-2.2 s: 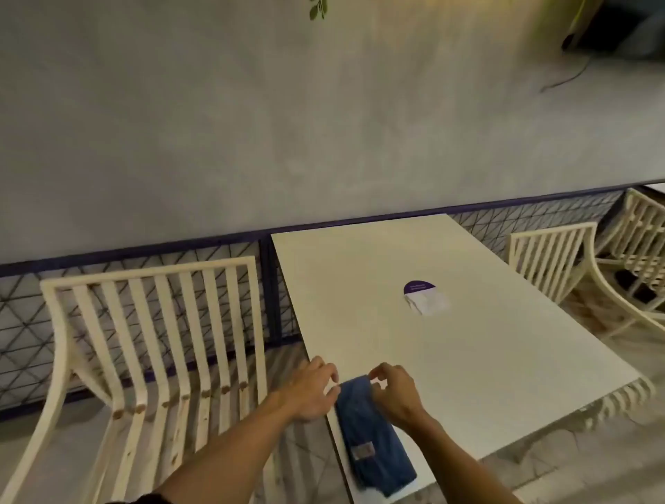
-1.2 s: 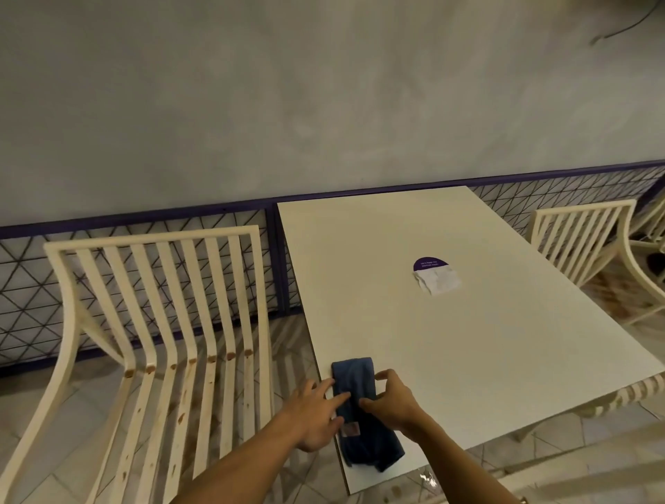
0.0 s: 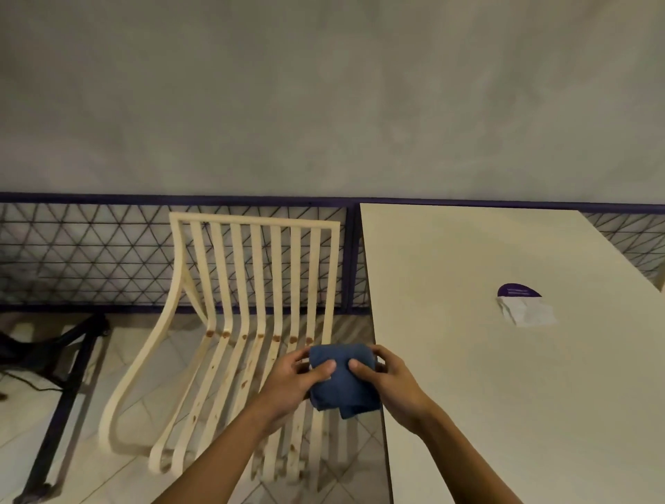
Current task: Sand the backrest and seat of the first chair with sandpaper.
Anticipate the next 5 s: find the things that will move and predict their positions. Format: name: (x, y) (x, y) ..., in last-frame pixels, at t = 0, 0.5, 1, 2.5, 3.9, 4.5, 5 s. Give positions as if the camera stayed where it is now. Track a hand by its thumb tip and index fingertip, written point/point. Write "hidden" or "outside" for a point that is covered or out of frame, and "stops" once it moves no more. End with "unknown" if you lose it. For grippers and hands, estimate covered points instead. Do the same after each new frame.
blue cloth: (343, 379) (281, 368) (235, 329) (301, 329) (307, 350) (302, 361) (302, 354)
left hand: (336, 364)/(330, 350) (272, 355)/(269, 367) (251, 342)/(252, 321) (300, 329)/(303, 326) (303, 350)/(306, 348) (299, 360)/(303, 357) (299, 357)/(302, 354)
right hand: (349, 361)/(352, 350) (291, 348)/(295, 340) (240, 322)/(241, 325) (319, 325)/(325, 306) (318, 329)/(325, 307) (316, 352)/(317, 332) (287, 383)/(286, 365)

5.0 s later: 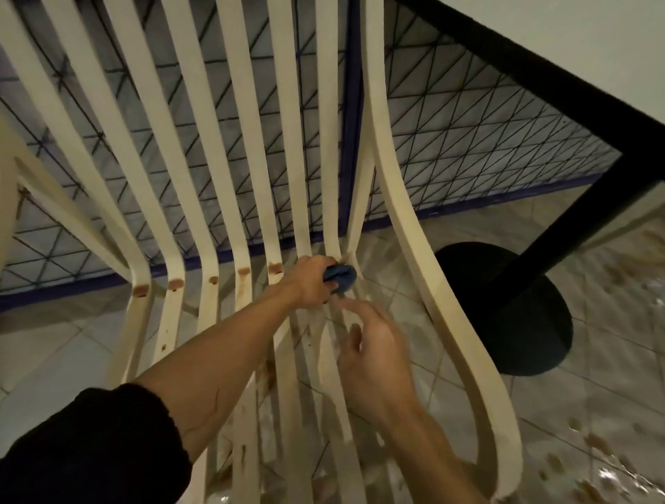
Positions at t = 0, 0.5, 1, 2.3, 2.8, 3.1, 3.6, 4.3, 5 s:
blue cloth: (339, 277) (337, 273) (338, 281) (307, 299) (350, 311) (354, 329) (351, 336) (361, 352) (378, 411)
left hand: (337, 283)/(337, 277) (337, 275)/(335, 273) (342, 282)/(340, 280) (315, 299)/(315, 298) (356, 313)/(359, 306) (359, 334)/(358, 328) (355, 341)/(359, 333) (361, 358)/(366, 363) (364, 413)/(365, 419)
right hand: (352, 327)/(337, 291) (367, 328)/(358, 309) (366, 325)/(362, 306) (327, 332)/(311, 316) (409, 278)/(380, 248) (422, 292)/(387, 252) (420, 302)/(376, 278) (420, 309)/(396, 253) (423, 309)/(395, 264)

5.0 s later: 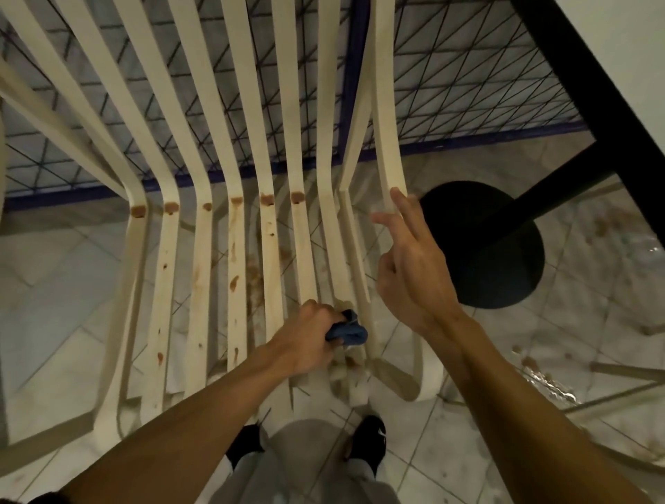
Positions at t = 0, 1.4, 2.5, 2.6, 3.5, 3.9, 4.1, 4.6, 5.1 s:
blue cloth: (346, 331) (354, 331) (355, 358) (355, 357) (365, 401) (355, 366) (304, 310) (272, 193) (292, 183)
left hand: (334, 332)/(334, 336) (347, 339)/(348, 339) (348, 366)/(360, 351) (347, 362)/(357, 349) (359, 414)/(368, 385) (357, 374)/(367, 355) (314, 316)/(315, 301) (274, 198)/(272, 186) (290, 186)/(296, 173)
right hand: (391, 257)/(372, 214) (394, 255)/(373, 220) (392, 255)/(373, 223) (393, 254)/(372, 222) (392, 255)/(372, 220) (372, 250)/(360, 219) (326, 232)/(312, 210) (324, 220)/(323, 203) (321, 228)/(321, 202)

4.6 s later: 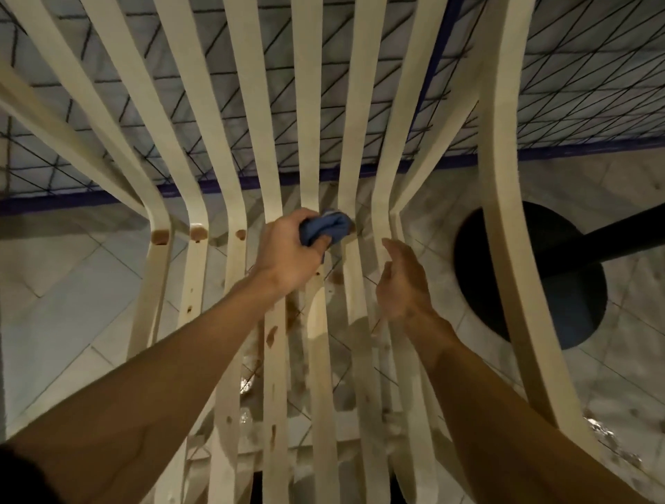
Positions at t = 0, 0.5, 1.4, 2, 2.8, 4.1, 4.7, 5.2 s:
blue cloth: (325, 228) (346, 212) (350, 218) (355, 219) (349, 252) (347, 265) (353, 273) (352, 281)
left hand: (327, 235)/(324, 218) (344, 217)/(352, 200) (349, 221)/(350, 216) (352, 223)/(356, 215) (349, 253)/(350, 254) (346, 268)/(351, 269) (351, 278)/(355, 273) (350, 284)/(351, 283)
right hand: (384, 261)/(381, 238) (375, 266)/(377, 234) (375, 252)/(375, 225) (377, 250)/(377, 221) (377, 258)/(370, 237) (379, 248)/(374, 225) (383, 248)/(374, 230) (382, 246)/(379, 223)

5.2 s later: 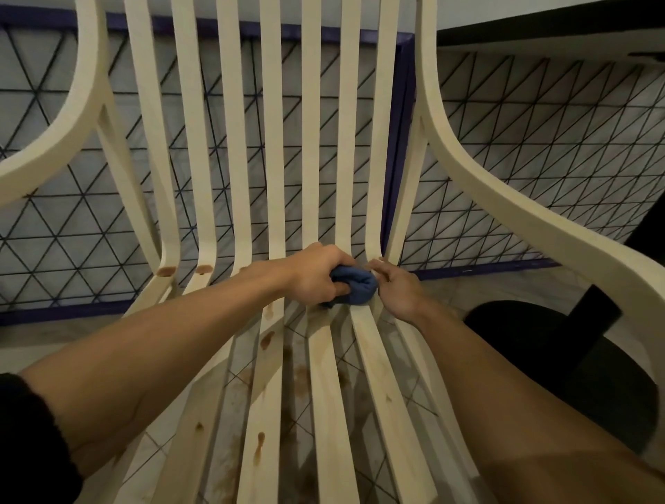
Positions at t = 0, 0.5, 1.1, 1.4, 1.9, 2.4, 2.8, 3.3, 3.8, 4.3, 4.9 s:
blue cloth: (352, 285) (348, 278) (353, 268) (356, 301) (359, 315) (358, 329) (360, 322) (362, 333) (365, 341) (376, 370) (380, 385)
left hand: (351, 288)/(352, 288) (346, 279)/(350, 279) (349, 273)/(352, 271) (358, 306)/(370, 303) (358, 319)/(367, 316) (360, 333)/(372, 329) (360, 328)/(366, 325) (364, 338)/(371, 333) (367, 347)/(371, 343) (378, 375)/(381, 372) (382, 398)/(390, 387)

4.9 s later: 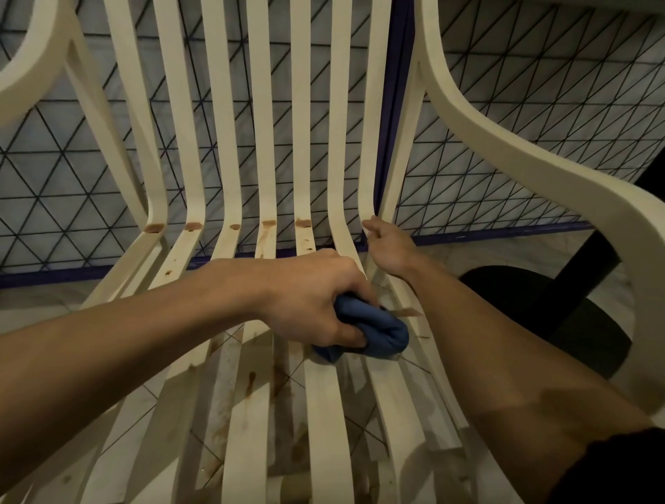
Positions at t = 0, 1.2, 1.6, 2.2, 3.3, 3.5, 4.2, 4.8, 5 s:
blue cloth: (369, 327) (354, 306) (375, 363) (367, 343) (377, 383) (334, 316) (220, 204) (265, 215) (278, 206)
left hand: (370, 339)/(378, 330) (360, 313)/(353, 314) (372, 366)/(361, 369) (360, 347)/(347, 350) (375, 393)/(375, 388) (341, 323)/(346, 321) (225, 193)/(229, 193) (269, 212)/(268, 210) (280, 207)/(279, 200)
right hand: (372, 236)/(365, 221) (423, 328)/(404, 304) (426, 340)/(403, 311) (428, 339)/(409, 303) (421, 344)/(413, 306) (403, 315)/(392, 292) (337, 244)/(326, 236) (337, 227)/(333, 222) (332, 221)/(328, 214)

